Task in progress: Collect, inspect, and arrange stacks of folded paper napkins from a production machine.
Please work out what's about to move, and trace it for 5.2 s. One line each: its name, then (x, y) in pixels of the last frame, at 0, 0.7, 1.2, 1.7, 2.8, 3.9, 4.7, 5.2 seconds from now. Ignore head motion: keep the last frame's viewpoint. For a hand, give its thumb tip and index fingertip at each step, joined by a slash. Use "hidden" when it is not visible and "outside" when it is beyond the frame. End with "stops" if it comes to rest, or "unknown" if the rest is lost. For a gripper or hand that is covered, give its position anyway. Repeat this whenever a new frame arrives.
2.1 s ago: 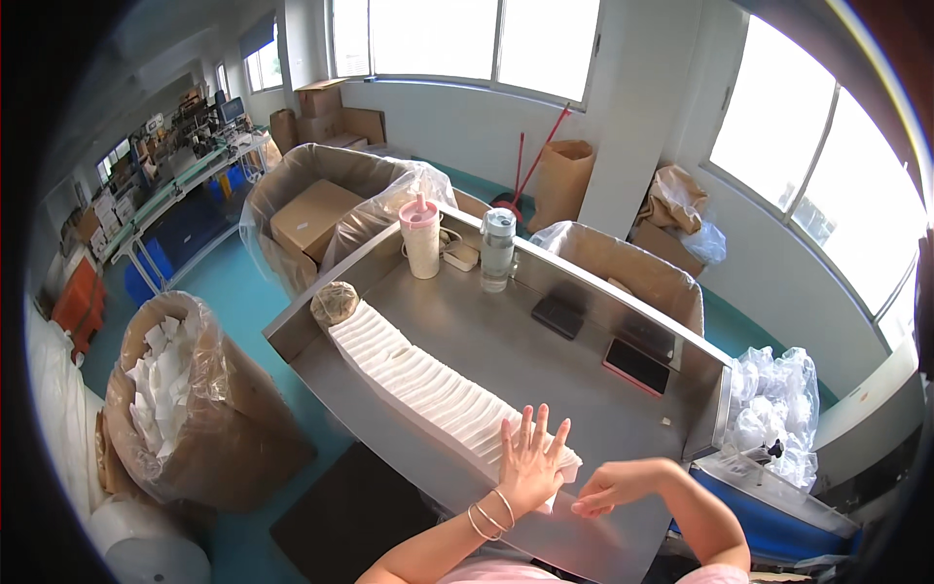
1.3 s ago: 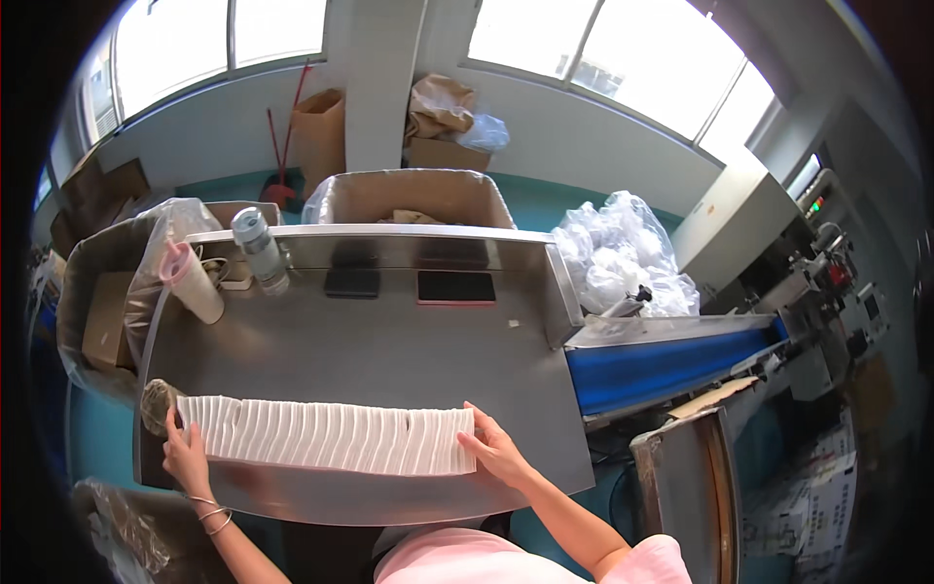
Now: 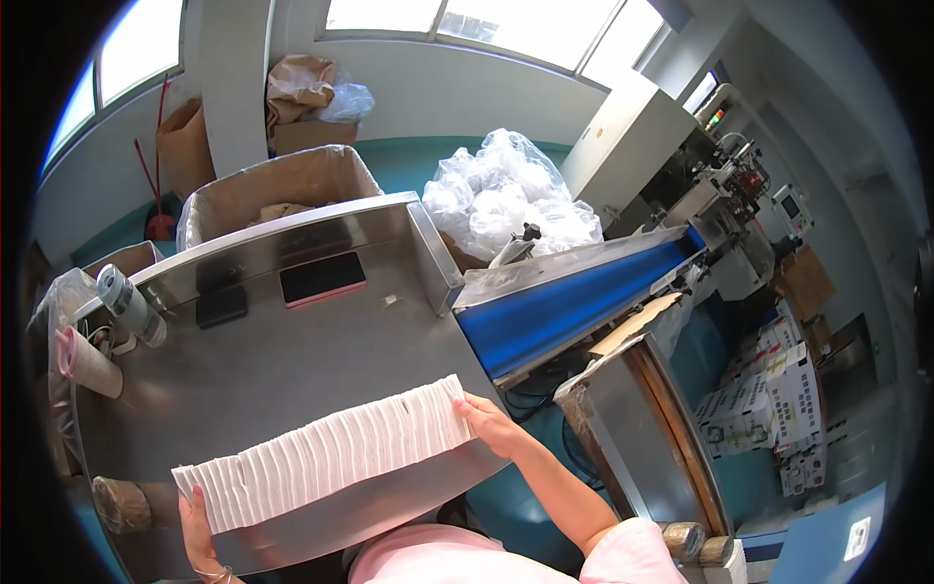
long row of folded white napkins: (327, 456) (327, 454) (329, 450) (335, 450) (343, 441) (356, 434) (366, 432) (370, 433)
small stack of white napkins: hidden hidden (482, 362) (535, 305) (535, 305) (535, 305) hidden hidden
left hand: (197, 486)/(196, 469) (200, 485)/(192, 462) (200, 482)/(190, 459) (211, 470)/(196, 445) (226, 448)/(207, 424) (259, 445)/(229, 413) (271, 441)/(240, 406) (285, 447)/(249, 405)
right hand: (457, 398)/(442, 398) (456, 397)/(442, 403) (495, 364)/(483, 360) (461, 390)/(453, 383) (466, 382)/(457, 380) (471, 378)/(464, 372) (481, 370)/(472, 364) (469, 376)/(460, 376)

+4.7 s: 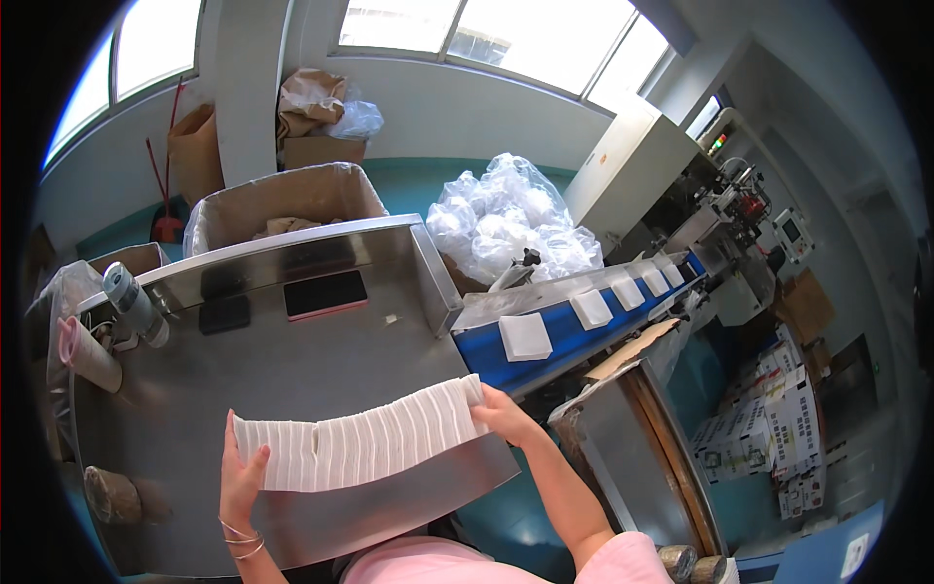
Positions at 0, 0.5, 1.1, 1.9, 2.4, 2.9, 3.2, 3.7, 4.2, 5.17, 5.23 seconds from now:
long row of folded white napkins: (362, 445) (366, 447) (369, 447) (372, 450) (376, 450) (380, 451) (392, 446) (397, 444) stops
small stack of white napkins: hidden hidden hidden (471, 394) (544, 335) (544, 335) (544, 335) (544, 335) (544, 335) hidden hidden
small stack of white napkins: hidden hidden hidden hidden hidden hidden hidden (483, 383) (612, 312) stops
left hand: (268, 448)/(239, 412) (281, 455)/(248, 412) (290, 456)/(255, 413) (304, 460)/(267, 417) (314, 461)/(271, 417) (336, 474)/(276, 421) (359, 501)/(285, 423) (371, 505)/(310, 423) unknown
right hand: (477, 391)/(469, 385) (465, 396)/(456, 397) (466, 399)/(455, 400) (487, 390)/(479, 382) (471, 400)/(462, 390) (461, 407)/(454, 399) (489, 389)/(477, 387) (493, 379)/(483, 377) (464, 400)/(455, 394) (453, 409)/(444, 405) (453, 409)/(445, 400)

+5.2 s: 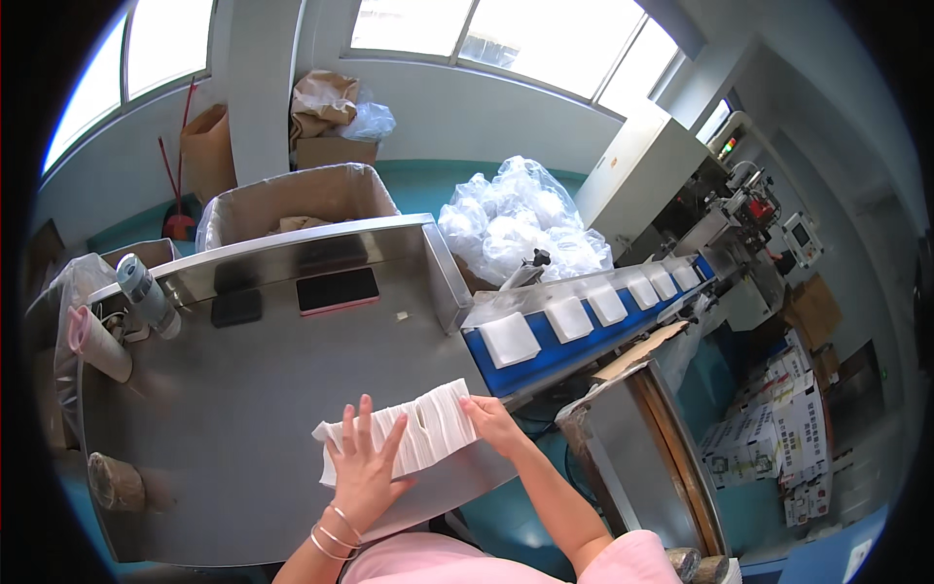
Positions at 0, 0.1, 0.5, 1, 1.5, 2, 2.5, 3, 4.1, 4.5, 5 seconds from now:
long row of folded white napkins: (400, 435) (400, 433) (395, 435) (403, 432) (409, 432) (407, 432) (416, 430) (424, 430) (427, 430) stops
small stack of white napkins: hidden hidden (490, 365) (590, 303) (590, 303) (590, 303) (590, 303) (590, 303) hidden hidden hidden
small stack of white napkins: hidden hidden hidden hidden hidden hidden hidden hidden (478, 348) (533, 313) (533, 313)
left hand: (414, 487)/(404, 417) (419, 482)/(417, 414) (439, 469)/(454, 416) (445, 466)/(457, 411) (451, 467)/(451, 405) (451, 465)/(461, 414) (454, 463)/(462, 413) (458, 462)/(460, 408) (460, 459)/(460, 405) (462, 460)/(465, 409) (464, 457)/(458, 404)
right hand: (461, 405)/(452, 402) (461, 406)/(453, 396) (504, 379)/(495, 374) (462, 409)/(455, 396) (458, 418)/(453, 408) (462, 416)/(457, 400) (459, 417)/(454, 410) (464, 414)/(456, 403) (492, 392)/(484, 384) (471, 401)/(460, 395) (454, 418)/(446, 408)

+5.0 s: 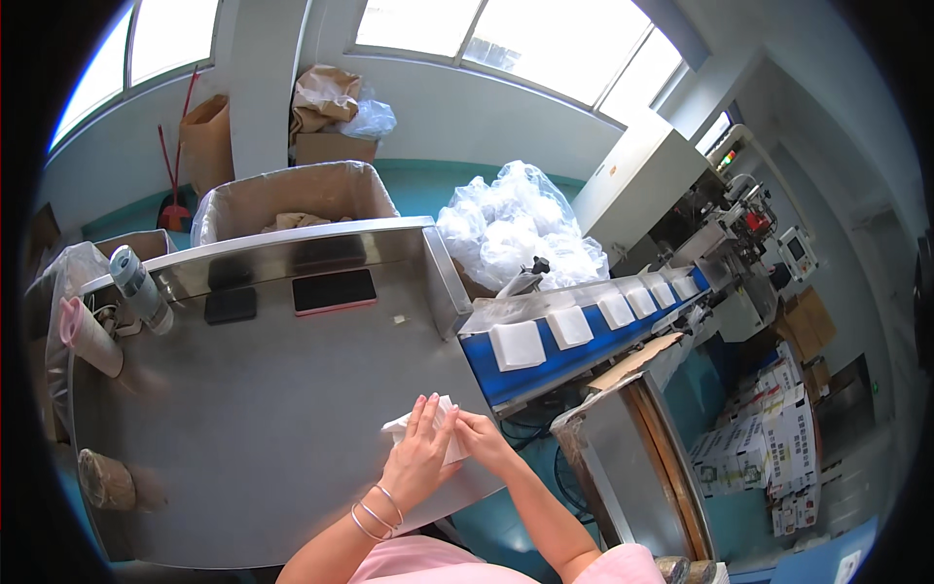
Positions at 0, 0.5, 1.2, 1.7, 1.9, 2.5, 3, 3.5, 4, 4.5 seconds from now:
long row of folded white napkins: (428, 432) (429, 439) (430, 440) (517, 345) (517, 345) hidden hidden hidden hidden hidden
tape-wrapped cylindrical weight: hidden hidden hidden (697, 571) (697, 571) (697, 571) (697, 571) (695, 576) outside outside
left hand: (461, 465)/(457, 412) (459, 477)/(431, 413) (464, 500)/(427, 430) (425, 488)/(405, 442) (427, 484)/(409, 439) (434, 502)/(446, 479) (576, 560)/(585, 542) outside/(686, 564) outside outside
right hand: (451, 425)/(444, 413) (442, 428)/(435, 421) (445, 436)/(442, 418) (425, 434)/(440, 396) (457, 425)/(491, 405) (586, 532)/(592, 525) outside outside outside outside

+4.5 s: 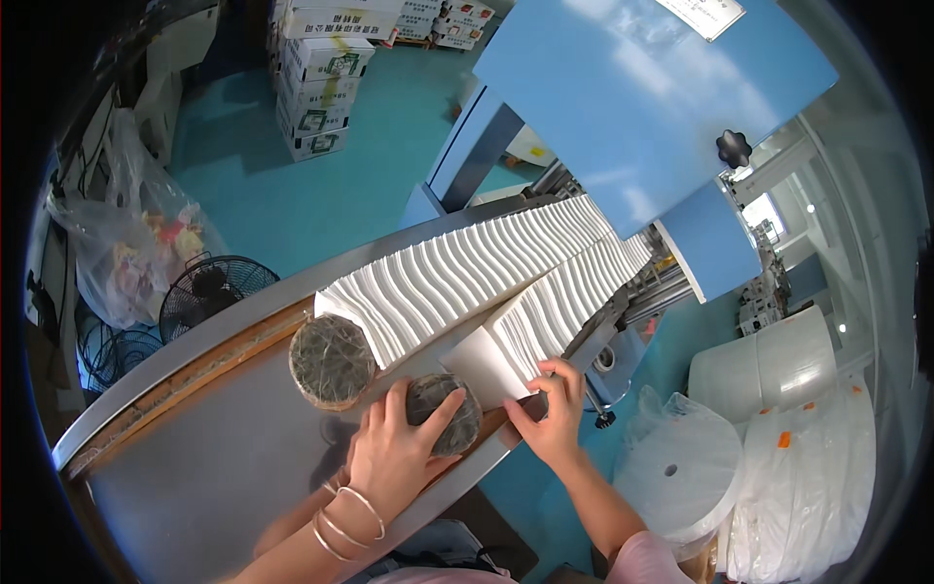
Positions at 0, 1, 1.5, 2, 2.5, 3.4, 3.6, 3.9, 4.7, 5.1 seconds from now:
tape-wrapped cylindrical weight: (441, 415) (489, 379) (505, 371) (502, 368) (494, 380) (483, 379) (487, 376) (490, 376) (480, 362) (480, 362)
small stack of white napkins with a loose sheet: hidden hidden hidden hidden hidden hidden hidden (520, 353) (609, 431) (612, 425)
left hand: (455, 455)/(465, 398) (503, 423)/(510, 361) (519, 403)/(532, 340) (518, 402)/(528, 339) (514, 410)/(510, 336) (508, 410)/(518, 347) (515, 406)/(518, 345) (518, 408)/(517, 344) (566, 494)/(562, 332) (586, 458)/(580, 347)
right hand: (524, 397)/(537, 389) (563, 364)/(572, 357) (554, 357)/(559, 356) (550, 357)/(556, 354) (529, 386)/(561, 354) (549, 358)/(553, 353) (527, 368)/(542, 352) (524, 379)/(537, 365) (629, 432)/(651, 402) (646, 432)/(670, 417)

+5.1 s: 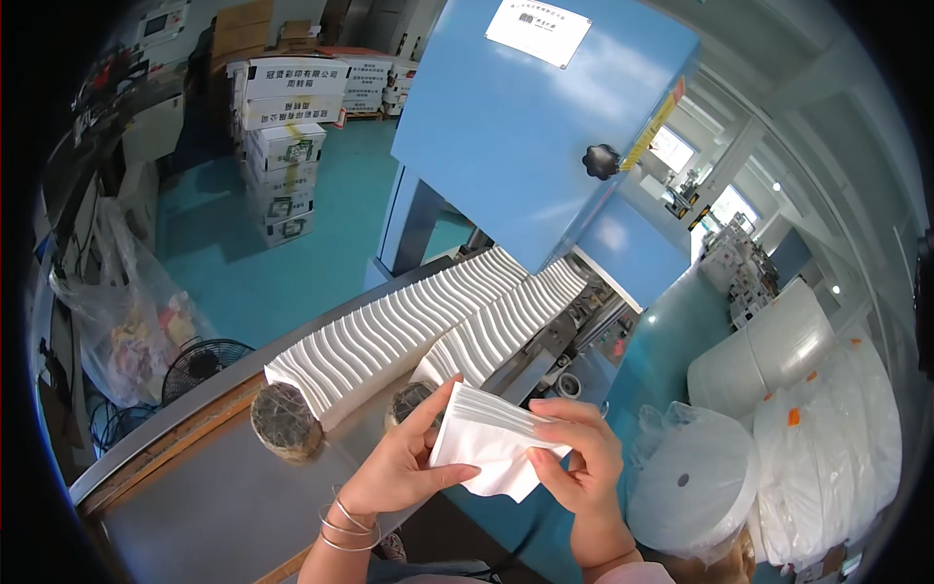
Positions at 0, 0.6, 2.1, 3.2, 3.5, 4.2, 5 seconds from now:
small stack of white napkins with a loose sheet: (493, 442) (497, 444) (496, 425) (468, 480) outside hidden hidden
left hand: (478, 474)/(460, 379) (483, 486)/(484, 416) (458, 464)/(470, 408) (395, 555)/(444, 455) outside unknown
right hand: (534, 447)/(542, 429) (537, 451)/(538, 442) (572, 428)/(569, 431) (487, 476)/(536, 390) outside/(252, 570) unknown

